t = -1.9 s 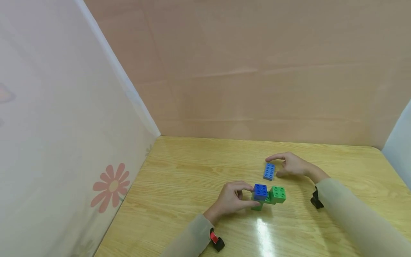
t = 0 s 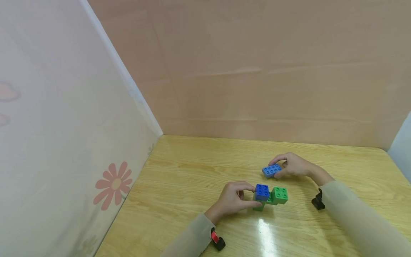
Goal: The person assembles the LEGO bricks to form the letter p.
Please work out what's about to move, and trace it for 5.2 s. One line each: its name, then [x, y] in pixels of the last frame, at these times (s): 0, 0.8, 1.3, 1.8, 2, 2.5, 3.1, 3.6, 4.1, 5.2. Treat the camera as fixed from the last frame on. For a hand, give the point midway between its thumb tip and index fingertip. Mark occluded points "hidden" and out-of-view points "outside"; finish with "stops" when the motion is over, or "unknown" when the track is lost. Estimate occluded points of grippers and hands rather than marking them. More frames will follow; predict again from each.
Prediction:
light blue long LEGO brick: [272, 171] [275, 169] [273, 175] [270, 186] [271, 188] [269, 188] [269, 189] [269, 189] [267, 188] [263, 169]
green and dark blue LEGO assembly: [268, 198] [268, 198] [268, 198] [268, 198] [268, 198] [268, 198] [268, 198] [268, 198] [268, 198] [262, 190]
left hand: [264, 201] [265, 201] [264, 201] [264, 201] [264, 201] [264, 201] [264, 201] [264, 202] [264, 201] [260, 191]
right hand: [277, 173] [280, 173] [278, 180] [275, 191] [275, 192] [273, 192] [271, 193] [270, 194] [269, 193] [277, 172]

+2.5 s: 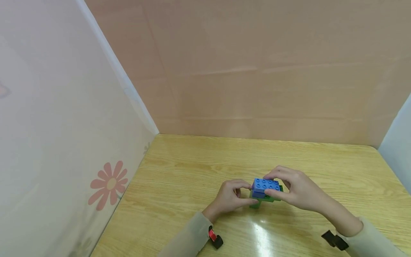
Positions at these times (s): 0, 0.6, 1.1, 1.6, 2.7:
light blue long LEGO brick: [266, 186] [266, 186] [266, 186] [264, 186] [260, 167]
green and dark blue LEGO assembly: [262, 199] [262, 199] [262, 199] [262, 199] [259, 187]
left hand: [260, 199] [261, 199] [261, 199] [261, 198] [257, 188]
right hand: [270, 189] [268, 190] [267, 191] [266, 190] [273, 170]

